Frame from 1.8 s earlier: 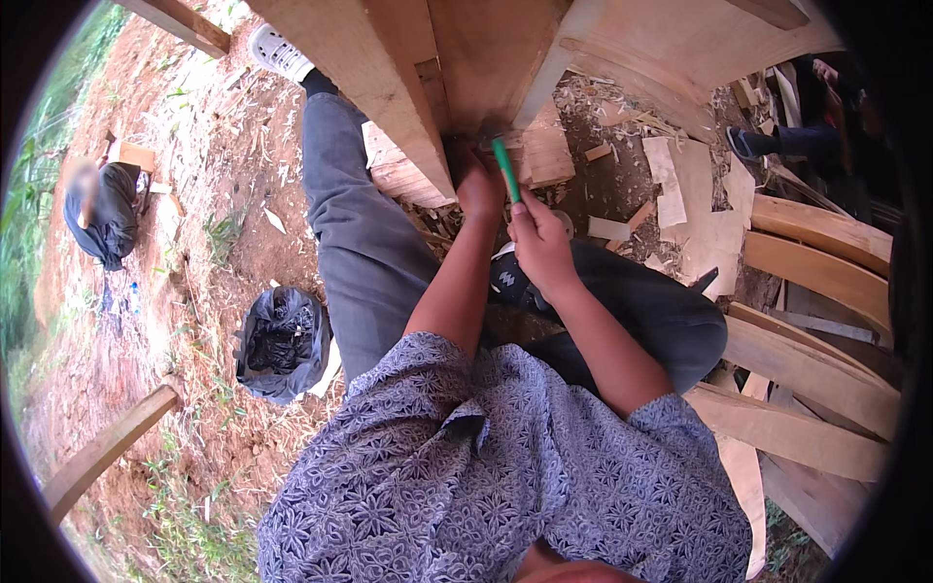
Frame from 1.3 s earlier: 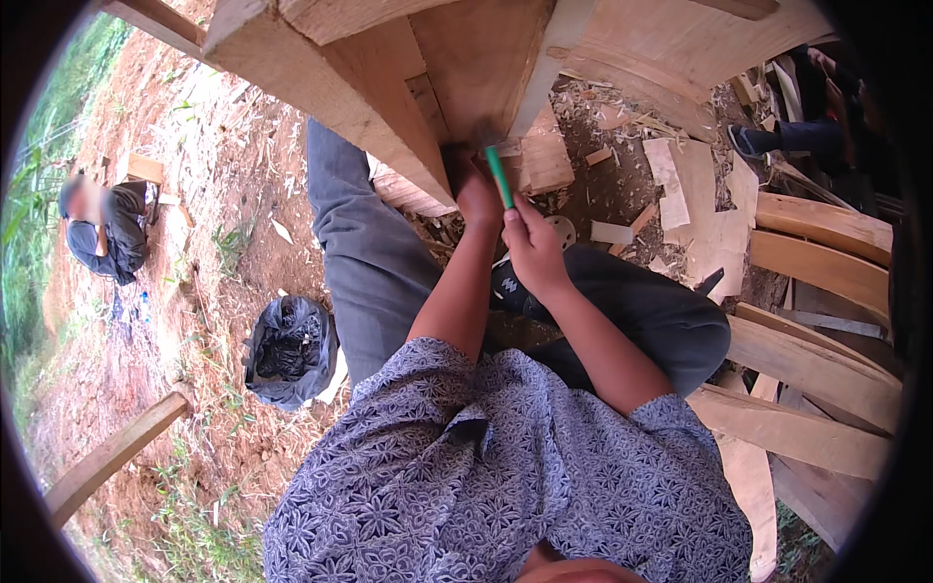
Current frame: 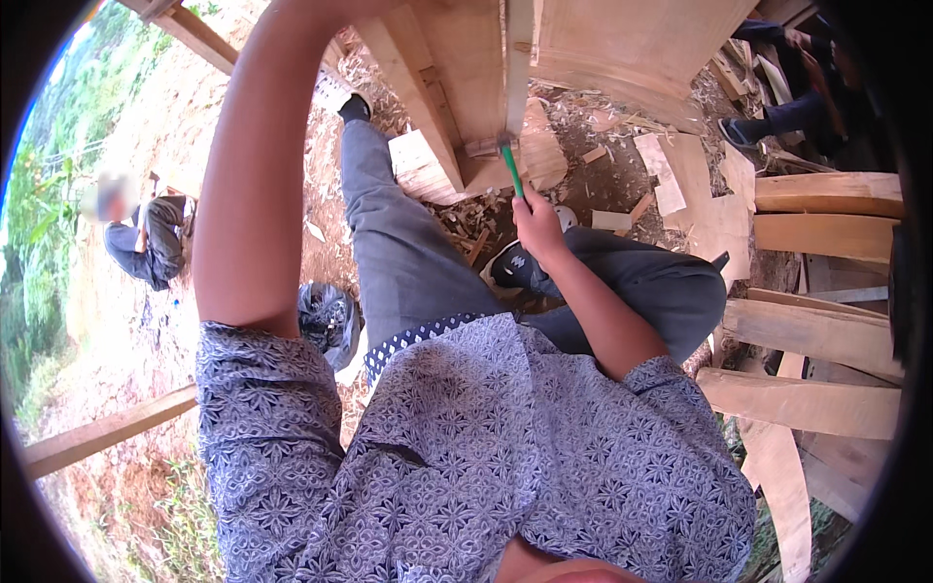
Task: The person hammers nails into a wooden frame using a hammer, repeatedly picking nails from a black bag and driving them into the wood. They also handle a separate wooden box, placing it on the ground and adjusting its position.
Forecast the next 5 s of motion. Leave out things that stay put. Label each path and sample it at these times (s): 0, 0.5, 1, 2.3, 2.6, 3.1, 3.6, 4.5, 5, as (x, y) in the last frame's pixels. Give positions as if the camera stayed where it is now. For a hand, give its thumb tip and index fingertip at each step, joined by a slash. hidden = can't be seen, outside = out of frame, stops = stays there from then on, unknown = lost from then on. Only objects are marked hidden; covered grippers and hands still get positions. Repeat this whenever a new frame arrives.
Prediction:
green-handled claw hammer: (510, 166) (493, 128) (525, 105) (526, 106) (523, 105) (515, 135) (498, 176) (517, 194) (525, 197)
left hand: outside outside outside outside outside outside outside outside (336, 317)/(346, 321)
right hand: (515, 197)/(514, 181) (498, 181)/(501, 154) (514, 165)/(514, 136) (511, 162)/(510, 130) (514, 165)/(513, 139) (512, 177)/(516, 148) (499, 197)/(502, 181) (517, 218)/(521, 212) (522, 226)/(522, 219)

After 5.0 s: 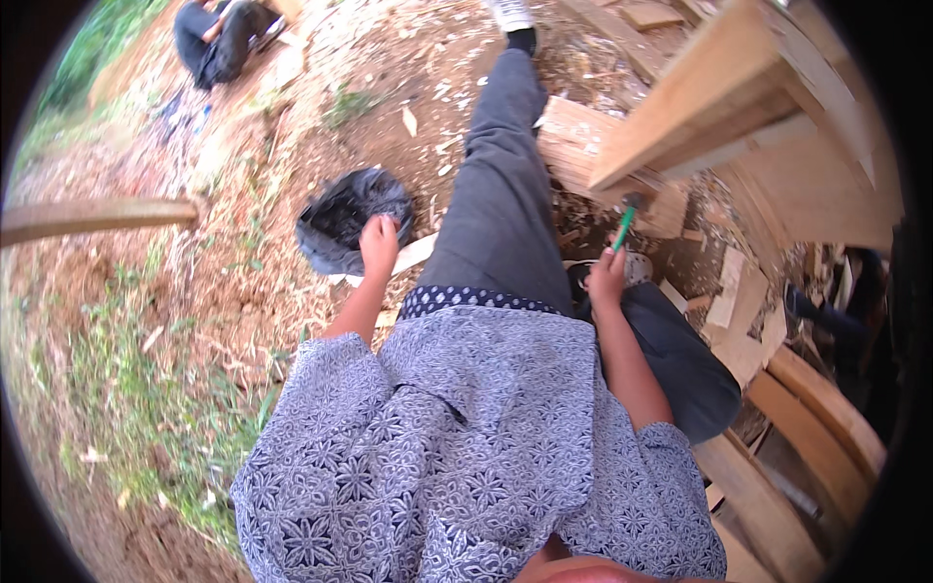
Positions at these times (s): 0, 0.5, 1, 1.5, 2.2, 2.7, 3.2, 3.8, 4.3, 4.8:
green-handled claw hammer: (624, 227) (632, 228) (632, 232) (624, 226) (602, 225) (595, 218) (594, 221) (599, 225) (626, 183) (638, 175)
left hand: (388, 215)/(394, 224) (384, 215)/(377, 208) (389, 209)/(387, 207) (417, 179)/(414, 181) (627, 168)/(625, 167) (602, 152)/(602, 152) (605, 154)/(600, 146) (606, 154)/(603, 148) (611, 162)/(607, 156) (608, 164)/(603, 162)
right hand: (607, 249)/(607, 241) (617, 250)/(617, 242) (617, 253)/(617, 243) (611, 247)/(613, 239) (591, 239)/(591, 232) (581, 239)/(585, 229) (583, 241)/(581, 233) (588, 246)/(588, 238) (625, 208)/(626, 199) (628, 209)/(628, 198)

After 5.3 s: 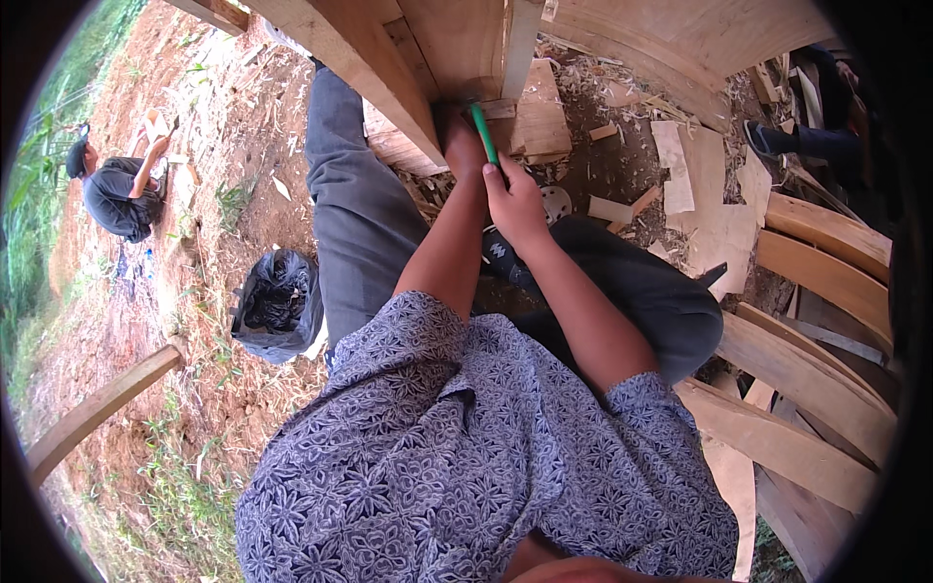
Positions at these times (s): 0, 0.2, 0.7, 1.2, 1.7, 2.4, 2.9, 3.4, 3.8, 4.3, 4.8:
green-handled claw hammer: (484, 136) (495, 122) (503, 158) (514, 149) (498, 138) (499, 109) (497, 141) (502, 136) (493, 146) (495, 114) (533, 79)
wooden box frame: (420, 36) (420, 36) (420, 36) (458, 6) (483, 12) stops
left hand: (467, 115)/(463, 112) (471, 114)/(462, 109) (501, 171)/(503, 144) unknown
right hand: (489, 166)/(495, 154) (498, 165)/(500, 146) (508, 183)/(507, 169) (512, 182)/(510, 197) (502, 174)/(503, 174) (504, 167)/(502, 152) (502, 168)/(500, 158) (509, 168)/(502, 167) (501, 172)/(499, 167) (500, 166)/(500, 148) (523, 156)/(510, 132)

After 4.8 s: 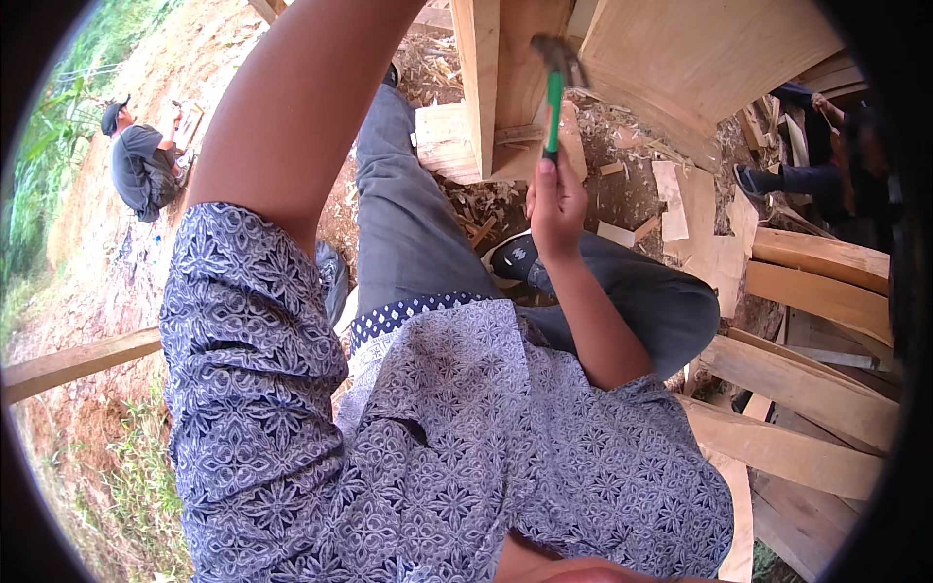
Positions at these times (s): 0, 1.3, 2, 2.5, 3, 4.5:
green-handled claw hammer: (554, 105) (530, 156) (524, 166) (632, 197) (534, 164) (498, 173)
wooden box frame: (518, 51) (507, 55) (483, 46) (479, 31) (472, 26) (492, 40)
right hand: (542, 168)/(532, 149) (530, 184)/(522, 184) (517, 200)/(505, 207) (598, 202)/(587, 202) (524, 197)/(515, 201) (483, 202)/(495, 204)

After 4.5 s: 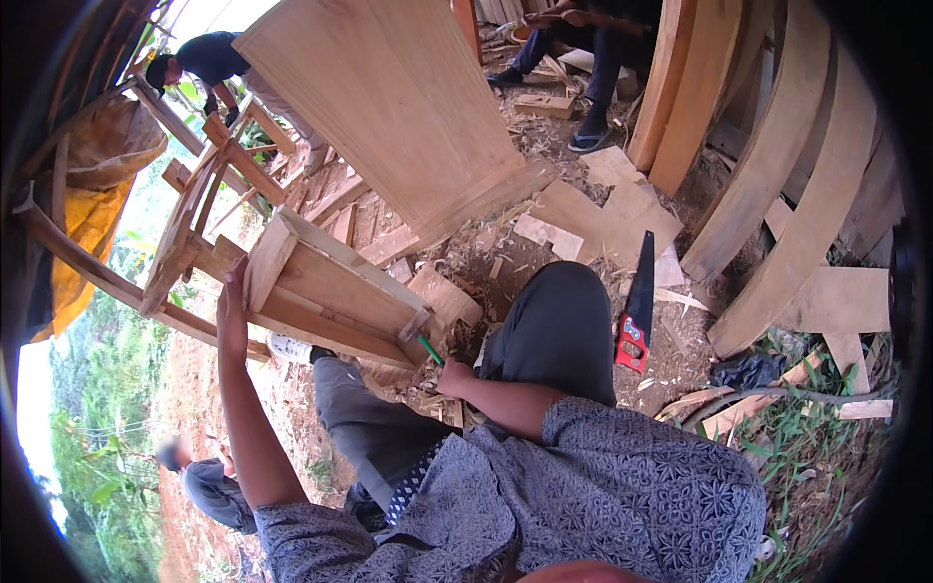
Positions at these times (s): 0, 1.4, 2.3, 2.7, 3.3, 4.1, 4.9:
green-handled claw hammer: (430, 351) (467, 327) (463, 333) (466, 332) (468, 333) (450, 359) (456, 365)
wooden box frame: (332, 294) (313, 320) stops
left hand: (230, 271)/(247, 258) (392, 503)/(389, 506) (387, 497)/(381, 494) (389, 495)/(384, 499) (364, 488)/(365, 485) (418, 319)/(420, 316) (414, 325)/(413, 322)
right hand: (436, 376)/(448, 370) (482, 352)/(487, 355) (477, 358)/(482, 360) (480, 358)/(485, 360) (478, 357)/(488, 358) (461, 381)/(469, 381) (465, 389)/(471, 390)

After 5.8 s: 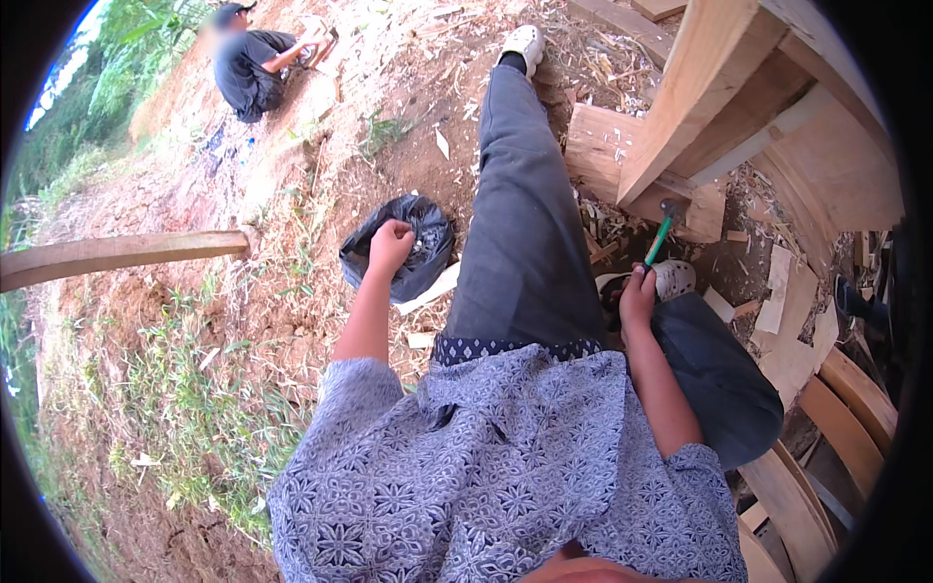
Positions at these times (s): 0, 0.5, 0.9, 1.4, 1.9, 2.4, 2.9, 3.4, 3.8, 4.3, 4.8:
green-handled claw hammer: (659, 239) (667, 244) (669, 246) (665, 246) (656, 239) (640, 230) stops
left hand: (412, 234)/(407, 229) (413, 236)/(410, 226) (413, 231)/(408, 225) (414, 237)/(408, 227) (414, 189)/(414, 189) (691, 192)/(687, 185) (668, 175)/(663, 167) stops
right hand: (638, 266)/(631, 267) (648, 273)/(641, 274) (649, 276)/(641, 278) (646, 276)/(638, 276) (637, 265)/(630, 271) (623, 253)/(618, 258) (613, 260)/(611, 260) stops

